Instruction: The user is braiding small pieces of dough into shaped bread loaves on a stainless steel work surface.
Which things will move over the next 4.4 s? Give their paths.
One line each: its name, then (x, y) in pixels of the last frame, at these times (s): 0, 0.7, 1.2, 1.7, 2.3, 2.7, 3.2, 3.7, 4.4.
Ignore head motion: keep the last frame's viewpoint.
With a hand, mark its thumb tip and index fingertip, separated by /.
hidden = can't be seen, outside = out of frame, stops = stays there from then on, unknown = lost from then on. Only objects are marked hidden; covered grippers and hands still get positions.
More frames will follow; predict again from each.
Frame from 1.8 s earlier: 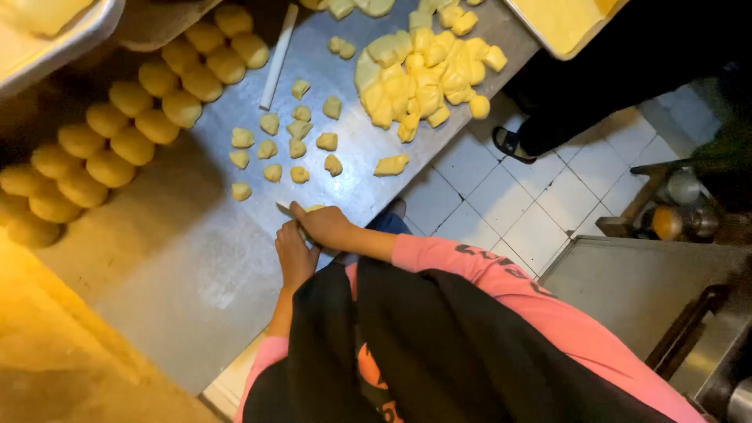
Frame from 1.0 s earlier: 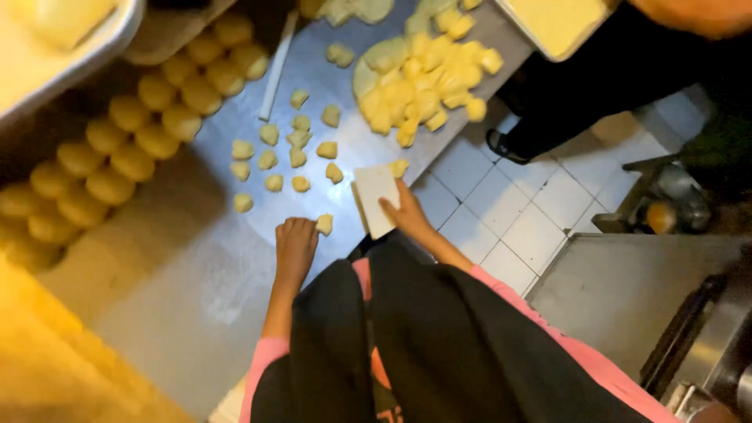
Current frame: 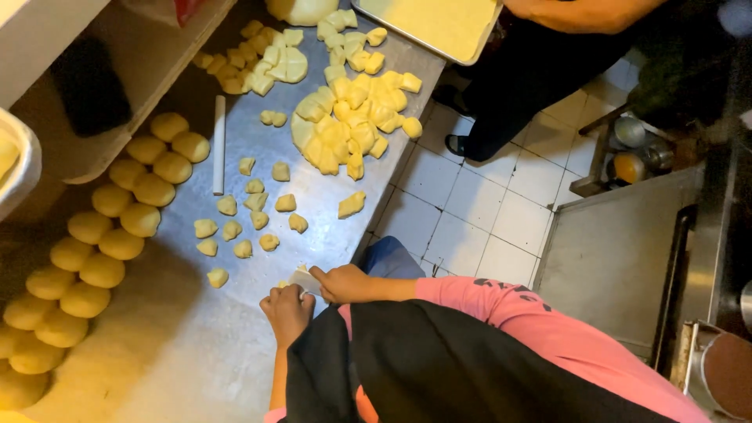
white plastic dough scraper: (307, 282) (309, 280) (316, 279) (322, 284) (344, 255) (349, 245) (350, 243) (367, 219) (379, 195)
small dough piece: (283, 286) (270, 298) (280, 295) (288, 292) (252, 272) (265, 273) stops
small dough piece: hidden (285, 291) (294, 287) (297, 289) (297, 289) (297, 289) (314, 274) (294, 262) (297, 267)
left hand: (308, 295)/(303, 292) (276, 296)/(273, 294) (293, 300)/(287, 293) (288, 299)/(281, 284) (243, 284)/(242, 280) (274, 293)/(265, 275) (314, 281)/(313, 271) (301, 261)/(275, 249) (349, 223)/(351, 212)
right hand: (322, 289)/(312, 269) (326, 287)/(321, 269) (329, 286)/(323, 266) (329, 287)/(324, 265) (347, 257)/(347, 243) (351, 248)/(352, 232) (353, 246)/(354, 234) (370, 224)/(374, 214) (380, 197)/(383, 180)

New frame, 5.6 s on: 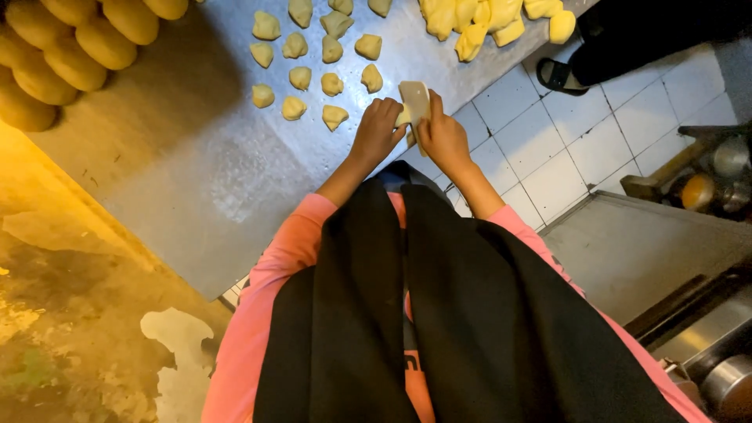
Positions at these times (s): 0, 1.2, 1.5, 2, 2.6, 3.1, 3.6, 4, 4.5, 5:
white plastic dough scraper: (415, 109) (523, 104) (519, 117) (575, 88) (587, 84) (563, 69) (513, 80) (492, 88) (472, 86) (464, 92)
small dough chunk: (402, 116) (418, 93) (438, 80) (467, 30) (473, 34) stops
soft pale dough piece: (469, 43) (469, 43) (469, 43) (469, 43) (469, 43) (479, 83) (459, 88) (449, 99) (448, 103) (451, 107)
left hand: (405, 127)/(402, 111) (413, 107)/(410, 94) (426, 94)/(423, 84) (438, 47)/(423, 1) (493, 46)/(490, 20) (500, 79)/(503, 61) (477, 97)/(475, 80) (469, 100)/(460, 77) (465, 102)/(458, 87) (464, 107)/(461, 93)
right hand: (421, 119)/(433, 90) (526, 108)/(540, 92) (525, 120)/(534, 109) (580, 93)/(591, 81) (593, 86)/(599, 77) (568, 70)/(574, 55) (516, 82)/(526, 57) (496, 92)/(503, 61) (481, 99)/(484, 69) (471, 113)/(479, 92)

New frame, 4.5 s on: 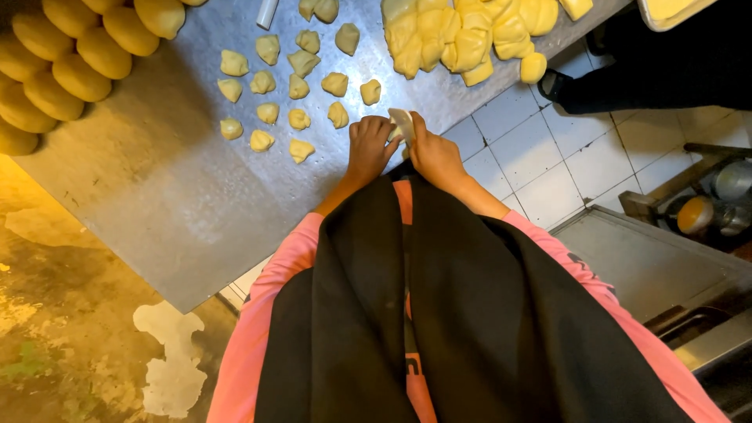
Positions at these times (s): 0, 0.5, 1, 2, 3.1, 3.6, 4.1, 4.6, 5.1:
white plastic dough scraper: (403, 127) (402, 128) (396, 112) (474, 111) (443, 141) (394, 156) (384, 176) (406, 162) (418, 176)
soft pale dough piece: (395, 133) (398, 137) hidden hidden (382, 112) (353, 128) (360, 141) (361, 134) (349, 125)
left hand: (400, 139)/(393, 124) (400, 145)/(396, 131) (399, 144)/(397, 136) (408, 119)/(389, 120) (381, 119)/(400, 114) (367, 146)/(364, 121) (364, 169)/(371, 145) (353, 163)/(362, 150) (352, 147)/(357, 136)
right hand: (412, 141)/(415, 111) (409, 150)/(417, 130) (402, 135)/(409, 117) (478, 112)/(498, 95) (439, 105)/(415, 112) (372, 129)/(363, 128) (365, 147)/(365, 147) (394, 132)/(395, 130) (394, 140)/(392, 138)

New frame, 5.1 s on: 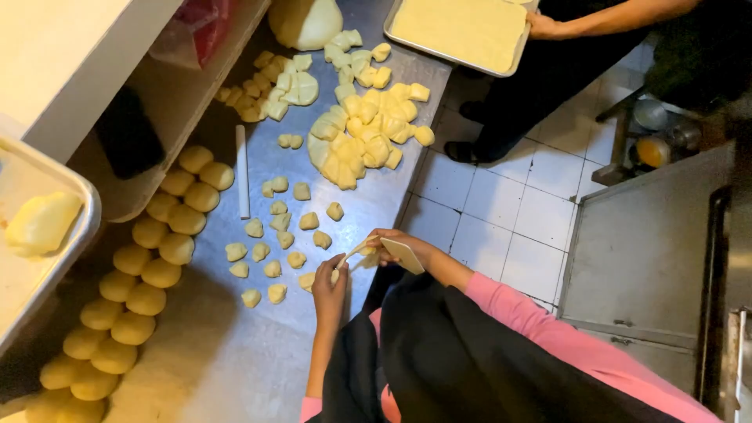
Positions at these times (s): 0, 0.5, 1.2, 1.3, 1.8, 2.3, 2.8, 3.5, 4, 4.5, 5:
white plastic dough scraper: (402, 255) (391, 273) (402, 270) (404, 262) (401, 240) (388, 264) (396, 222) (392, 209) (338, 135) stops
soft pale dough piece: (343, 264) (352, 274) (351, 280) (333, 278) (319, 283) (319, 301) (314, 290) (305, 294) (302, 298) (355, 286) hidden
small dough piece: hidden hidden (379, 271) (380, 264) (374, 240) (365, 243) (350, 231) stops
left hand: (345, 264)/(345, 257) (359, 272)/(353, 270) (360, 278)/(357, 278) (344, 275)/(344, 276) (311, 274)/(308, 269) (307, 287)/(305, 283) (303, 282)/(308, 266) (290, 293)/(288, 286) (278, 293)/(296, 291) (338, 271)/(351, 279) (415, 253)/(395, 236)
right hand: (370, 243)/(369, 244) (361, 264)/(356, 260) (370, 265)/(370, 275) (372, 257)/(372, 266) (380, 239)/(368, 243) (361, 250)/(375, 237) (356, 203)/(379, 215) (380, 197)/(377, 206) (370, 181)/(371, 185) (371, 271)/(365, 266) (405, 233)/(392, 226)

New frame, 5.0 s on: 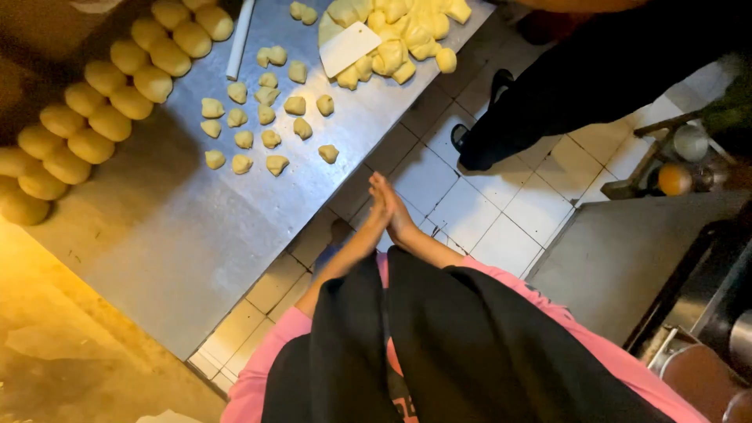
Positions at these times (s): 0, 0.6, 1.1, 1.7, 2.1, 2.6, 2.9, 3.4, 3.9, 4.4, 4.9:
soft pale dough piece: hidden hidden (355, 216) (301, 237) (208, 228) (228, 252) (234, 255) (236, 253) stops
left hand: (385, 204)/(374, 182) (405, 162)/(395, 120) (353, 259)/(339, 180) (290, 303)/(294, 224) (137, 191)/(157, 141) (232, 252)/(224, 238) (232, 267)/(228, 257) (258, 255)/(232, 236) (238, 232)/(205, 212) (247, 256)/(222, 241) (224, 219)/(202, 201)
right hand: (384, 181)/(376, 172) (433, 214)/(407, 171) (373, 199)/(357, 129) (322, 179)/(313, 129) (209, 259)/(211, 217) (240, 249)/(222, 241) (252, 249)/(236, 247) (251, 276)/(236, 244) (226, 261)/(212, 220) (239, 252)/(228, 227) (217, 224)/(203, 201)

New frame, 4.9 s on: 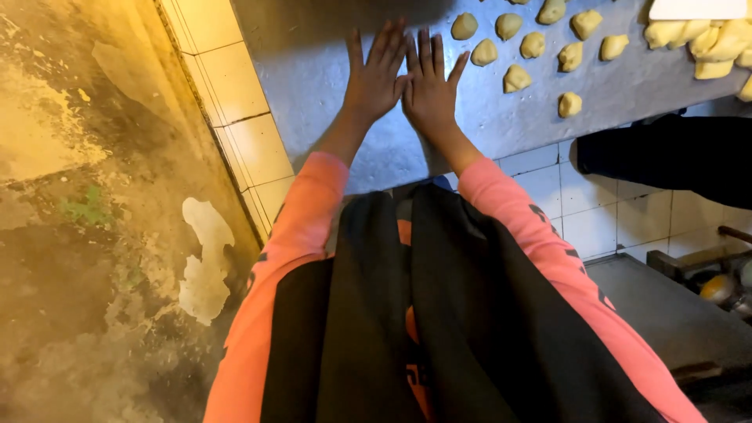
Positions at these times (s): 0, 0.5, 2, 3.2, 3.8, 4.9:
soft pale dough piece: (403, 123) (406, 128) (425, 104) (338, 146) (305, 170) hidden
small dough piece: (570, 105) (570, 105) (570, 105) (570, 105) (570, 105) (566, 86)
left hand: (410, 72)/(406, 32) (411, 144)/(394, 100) (410, 130)/(404, 89) (331, 177)/(325, 170) (309, 202)/(298, 198) (341, 127)/(329, 98)
right hand: (406, 74)/(414, 36) (407, 142)/(424, 106) (415, 141)/(425, 107) (365, 119)/(359, 111) (317, 132)/(311, 128) (564, 97)/(580, 78)

